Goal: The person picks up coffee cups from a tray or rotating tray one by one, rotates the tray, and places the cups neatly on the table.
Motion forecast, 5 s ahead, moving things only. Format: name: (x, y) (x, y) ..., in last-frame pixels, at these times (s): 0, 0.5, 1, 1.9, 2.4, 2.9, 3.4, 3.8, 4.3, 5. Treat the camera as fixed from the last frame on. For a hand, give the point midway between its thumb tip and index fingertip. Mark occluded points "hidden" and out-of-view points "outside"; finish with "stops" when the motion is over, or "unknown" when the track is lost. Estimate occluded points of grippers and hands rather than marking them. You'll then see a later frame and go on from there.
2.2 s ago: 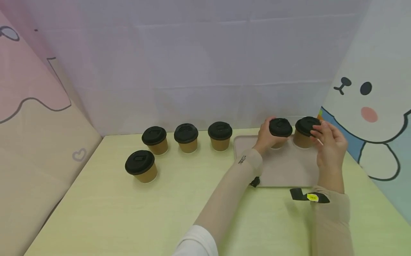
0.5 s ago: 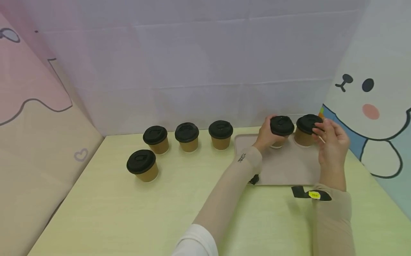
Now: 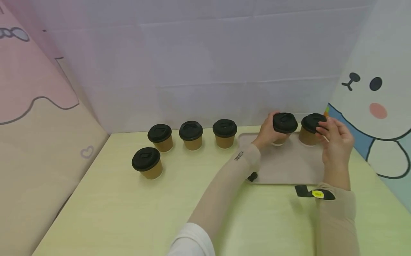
brown paper coffee cup with black lid: (283, 128) (283, 127) (285, 128) (282, 128) (280, 127) (277, 129) (272, 132) (270, 133) (266, 136) (259, 134)
left hand: (283, 123) (282, 122) (284, 124) (283, 123) (280, 123) (277, 124) (271, 128) (270, 130) (265, 132) (258, 131)
right hand: (327, 117) (324, 117) (324, 118) (323, 118) (321, 118) (317, 119) (316, 119) stops

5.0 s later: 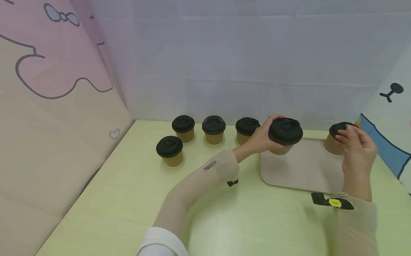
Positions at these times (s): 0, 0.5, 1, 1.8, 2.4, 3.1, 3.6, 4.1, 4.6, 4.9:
brown paper coffee cup with black lid: (284, 136) (276, 137) (262, 139) (237, 141) (223, 141) (212, 147) (209, 148) (208, 149) (210, 150) (211, 152)
left hand: (284, 132) (276, 132) (263, 134) (237, 136) (222, 138) (211, 143) (208, 144) (207, 146) stops

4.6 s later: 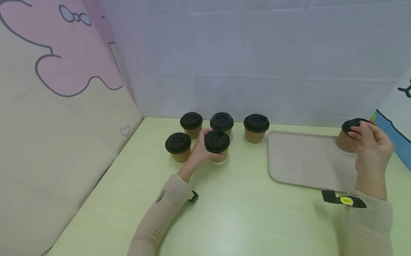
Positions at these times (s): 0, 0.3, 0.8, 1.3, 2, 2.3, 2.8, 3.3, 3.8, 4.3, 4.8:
left hand: (216, 143) (218, 145) (218, 146) (216, 146) (215, 147) (215, 144) (211, 139) (206, 131) (201, 122) (207, 120) (208, 126)
right hand: (359, 122) (360, 122) (360, 123) (358, 123) (357, 123) (356, 123) (355, 124) (354, 120) (354, 120) (353, 120) (349, 120)

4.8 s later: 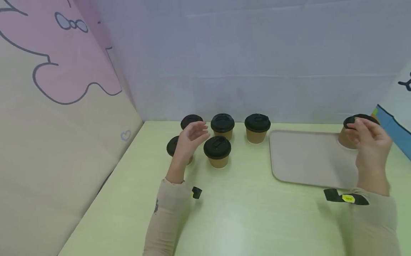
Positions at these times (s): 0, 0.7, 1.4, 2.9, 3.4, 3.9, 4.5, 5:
left hand: (206, 129) (202, 130) (201, 131) (211, 140) (212, 140) (212, 141) (207, 136) (207, 134)
right hand: (354, 119) (350, 119) (360, 119) (375, 112) (365, 118) (371, 121) (373, 125) (372, 126)

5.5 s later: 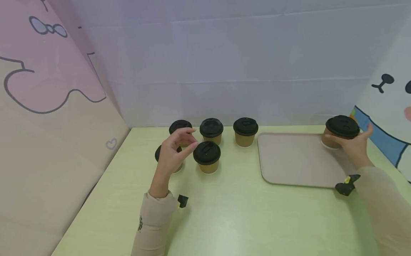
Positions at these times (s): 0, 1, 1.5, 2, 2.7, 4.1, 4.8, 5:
brown paper coffee cup with black lid: (339, 132) (339, 132) (340, 132) (344, 130) (326, 125) (297, 133) (285, 134) (283, 135)
right hand: (349, 127) (348, 127) (347, 125) (347, 124) (328, 119) (297, 129) (285, 131) (283, 132)

